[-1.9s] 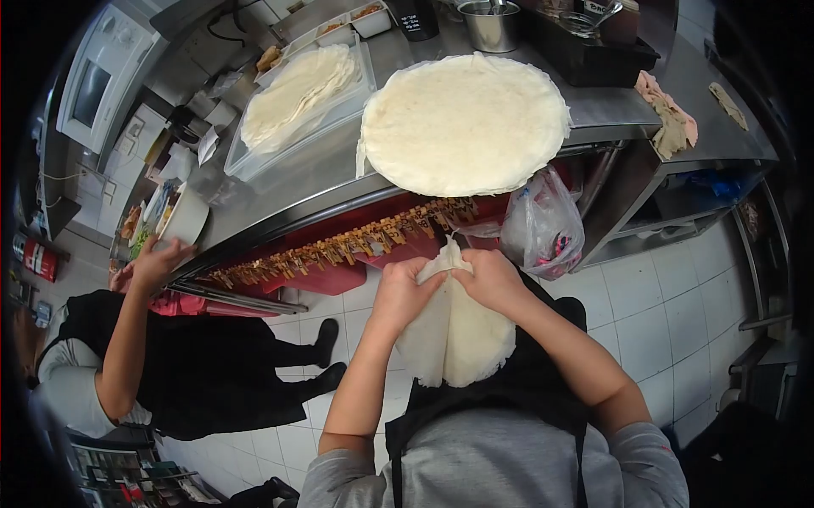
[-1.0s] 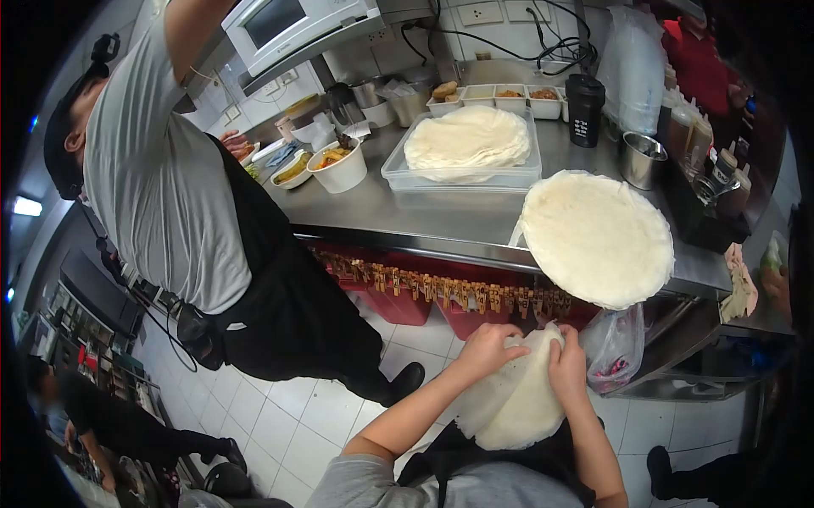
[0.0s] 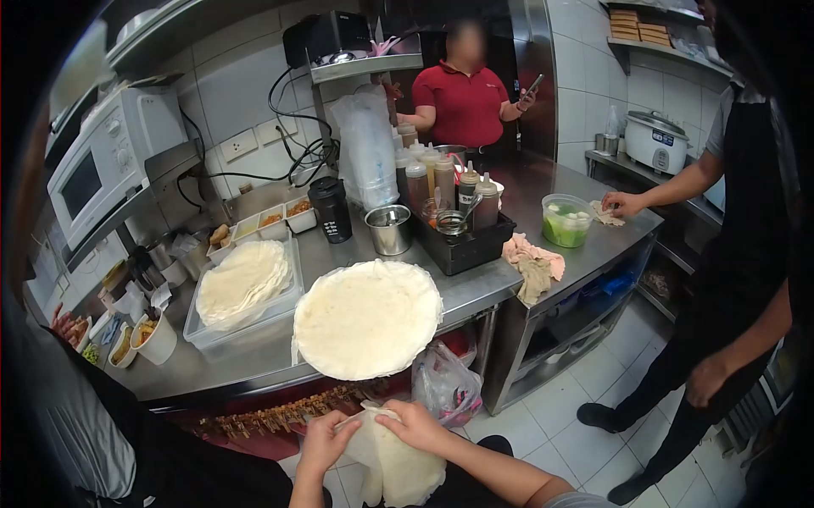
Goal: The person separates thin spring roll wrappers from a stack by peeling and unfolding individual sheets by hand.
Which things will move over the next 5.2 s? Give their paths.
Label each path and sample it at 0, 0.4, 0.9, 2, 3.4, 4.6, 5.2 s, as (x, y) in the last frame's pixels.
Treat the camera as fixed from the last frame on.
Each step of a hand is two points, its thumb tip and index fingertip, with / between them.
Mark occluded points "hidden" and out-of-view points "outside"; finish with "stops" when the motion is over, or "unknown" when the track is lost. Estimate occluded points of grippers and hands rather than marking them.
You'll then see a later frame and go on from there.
thin batch of spring roll wrappers: (410, 464) (392, 464) (405, 440) (429, 402) (367, 321) stops
single translucent spring roll wrapper: (366, 455) (359, 453) (349, 428) (324, 447) (305, 467) (299, 451) (314, 461)
left hand: (356, 424)/(349, 425) (341, 436)/(342, 433) (316, 427)/(321, 430) (274, 436)/(280, 434) (314, 436)/(315, 424) (249, 449)/(240, 434) (268, 473)/(256, 465)
right hand: (378, 417)/(384, 412) (380, 427)/(380, 422) (407, 396)/(405, 395) (465, 357)/(460, 359) (334, 449)/(311, 421) (362, 425)/(362, 422) (374, 433)/(371, 431)

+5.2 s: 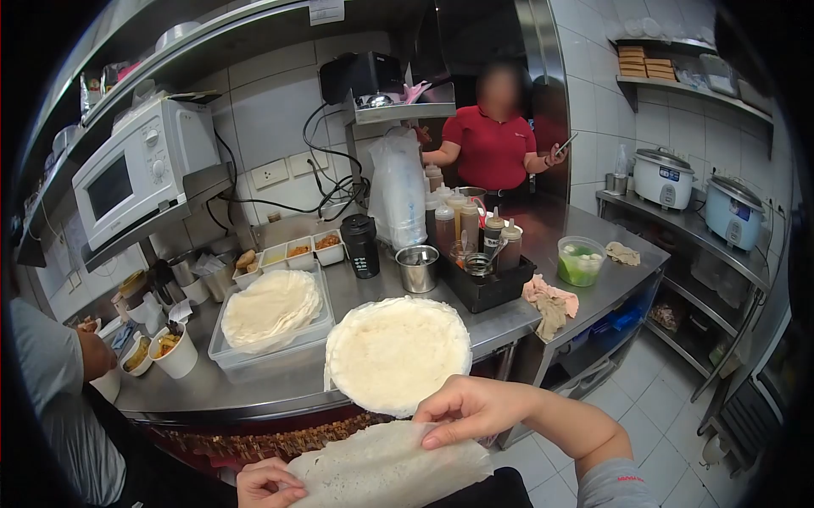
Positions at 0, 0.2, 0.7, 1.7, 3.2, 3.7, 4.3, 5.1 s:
single translucent spring roll wrapper: (388, 467) (372, 467) (240, 235) (264, 307) (272, 307) stops
left hand: (304, 490)/(292, 482) (300, 498)/(289, 475) (191, 249)/(192, 234) (280, 324)/(258, 307) (361, 282)/(356, 269) (445, 380)/(438, 358) (445, 373)/(440, 362) (443, 366)/(443, 363)
right hand: (428, 446)/(421, 446) (433, 439)/(426, 434) (291, 204)/(287, 200) (271, 333)/(282, 301) (447, 355)/(436, 346) (458, 364)/(446, 362) (451, 371)/(447, 372) (448, 388)/(448, 389)

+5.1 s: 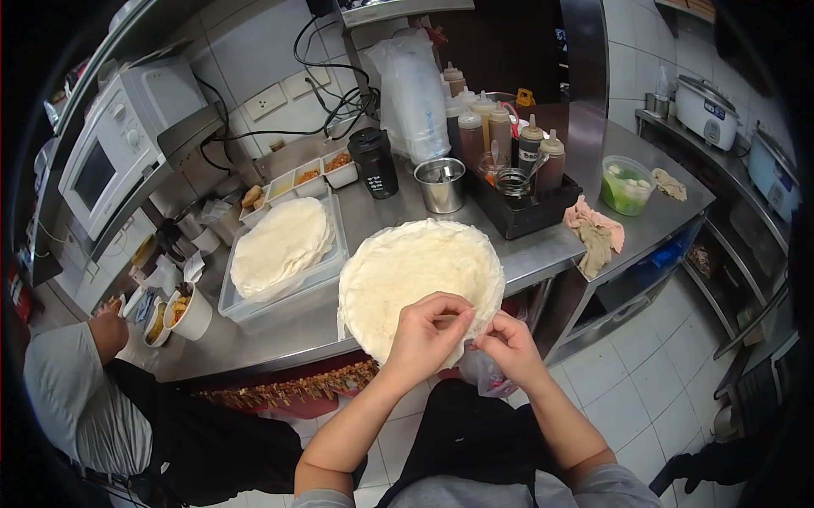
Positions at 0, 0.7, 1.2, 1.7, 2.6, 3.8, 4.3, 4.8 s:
thin batch of spring roll wrappers: (421, 282) (422, 282) (421, 276) (420, 278) (415, 285) (437, 308) (444, 318) (423, 224)
single translucent spring roll wrapper with small holes: hidden hidden hidden hidden (470, 303) (446, 290) (418, 329) hidden
left hand: (470, 316)/(470, 311) (459, 314)/(460, 311) (464, 320)/(460, 306) (463, 310)/(457, 303) (467, 290)/(465, 286) (436, 277)/(429, 286) (422, 284)/(416, 273) (450, 217)/(436, 216)
right hand: (475, 340)/(475, 341) (469, 324)/(463, 314) (464, 323)/(472, 309) (469, 322)/(485, 294) (466, 319)/(476, 283) (483, 296)/(481, 270) (474, 310)/(457, 281) (448, 254)/(442, 219)

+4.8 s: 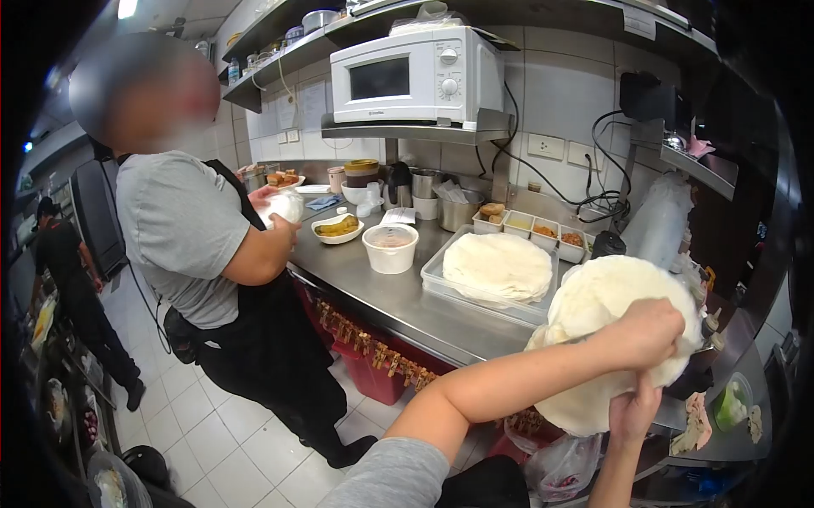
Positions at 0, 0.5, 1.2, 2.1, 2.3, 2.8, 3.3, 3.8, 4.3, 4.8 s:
thin batch of spring roll wrappers: (618, 337) (584, 374) (590, 389) (605, 387) (612, 385) (633, 379) (637, 390) (641, 397) (630, 389) (664, 379)
single translucent spring roll wrapper with small holes: hidden hidden (611, 377) (586, 365) (591, 365) (603, 357) (607, 364) (623, 368) (611, 335) (596, 304)
left hand: (663, 347)/(655, 341) (621, 390)/(619, 381) (631, 357)/(626, 340) (611, 330)/(605, 315) (627, 330)/(614, 324) (632, 301)/(617, 305) (619, 319)/(605, 318) (657, 335)/(643, 337) (639, 298)/(620, 302) (585, 248)/(569, 263)
right hand: (644, 369)/(650, 345) (623, 393)/(618, 380) (619, 393)/(622, 372) (638, 372)/(637, 356) (648, 361)/(652, 342) (685, 327)/(677, 346) (674, 332)/(677, 342) (665, 316)/(676, 304) (669, 327)/(658, 334) (712, 352)/(701, 355)

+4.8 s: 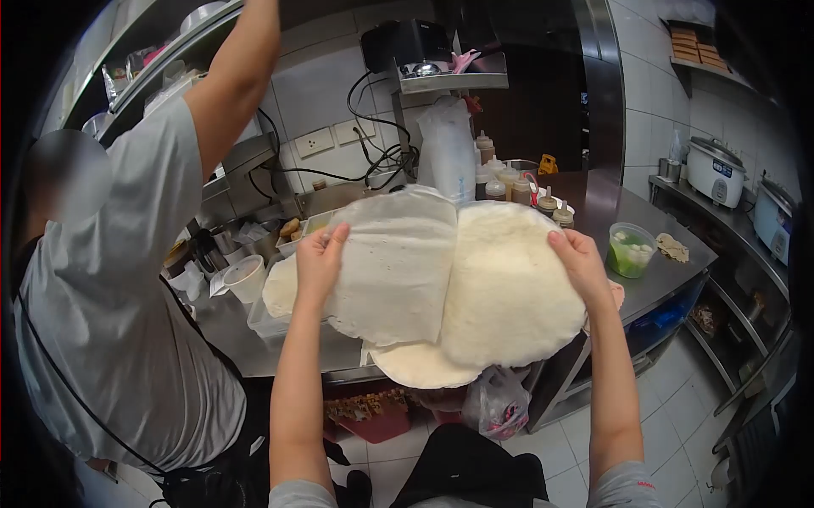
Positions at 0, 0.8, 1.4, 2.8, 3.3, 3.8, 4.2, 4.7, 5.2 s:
thin batch of spring roll wrappers: (514, 287) (442, 330) (435, 327) (460, 323) (457, 339) (465, 325) (434, 330) stops
single translucent spring roll wrapper with small holes: (388, 267) (355, 227) (316, 277) stops
left hand: (346, 225)/(343, 246) (312, 168)/(319, 189) (276, 269)/(266, 254) (409, 332)/(406, 309) (426, 341)/(421, 295) (436, 321)/(438, 311) (428, 262)/(428, 246) (480, 380)/(479, 355) (473, 354)/(473, 351)
right hand: (552, 233)/(542, 243) (452, 282)/(453, 289) (452, 278)/(451, 287) (458, 257)/(452, 267) (492, 286)/(491, 286) (533, 277)/(510, 288) (485, 357)/(489, 372) (490, 359)/(486, 366) (482, 360)/(478, 371)

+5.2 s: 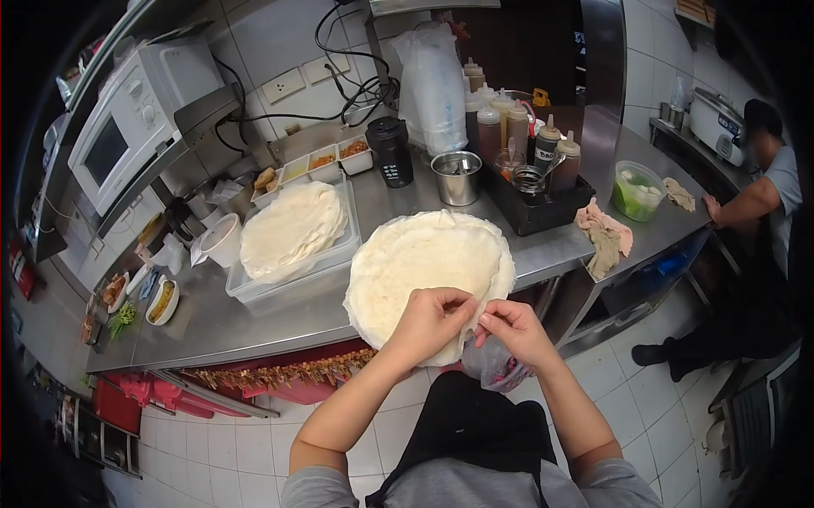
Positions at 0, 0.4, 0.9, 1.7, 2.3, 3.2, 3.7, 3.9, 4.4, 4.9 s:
thin batch of spring roll wrappers: (430, 274) (432, 274) (424, 279) (419, 314) (422, 302) (505, 378) (483, 417) (477, 416) (478, 410) (465, 408)
single translucent spring roll wrapper: hidden (466, 284) (467, 278) (442, 298) (496, 293) (517, 392) (451, 393) (451, 395) (451, 383) (447, 390)
left hand: (473, 307)/(472, 303) (458, 292)/(457, 295) (469, 305)/(460, 316) (438, 261)/(427, 249) (395, 249)/(393, 252) (418, 374)/(420, 390) (433, 373)/(440, 359) (438, 384)/(435, 364) (441, 385)/(446, 378) (443, 381)/(439, 379)
right hand: (483, 314)/(479, 326) (494, 294)/(496, 317) (476, 292)/(490, 285) (460, 329)/(462, 304) (520, 280)/(523, 253) (543, 359)/(525, 339) (496, 420)/(474, 407) (500, 414)/(476, 400) (504, 401)/(478, 384) (479, 422)/(470, 380)

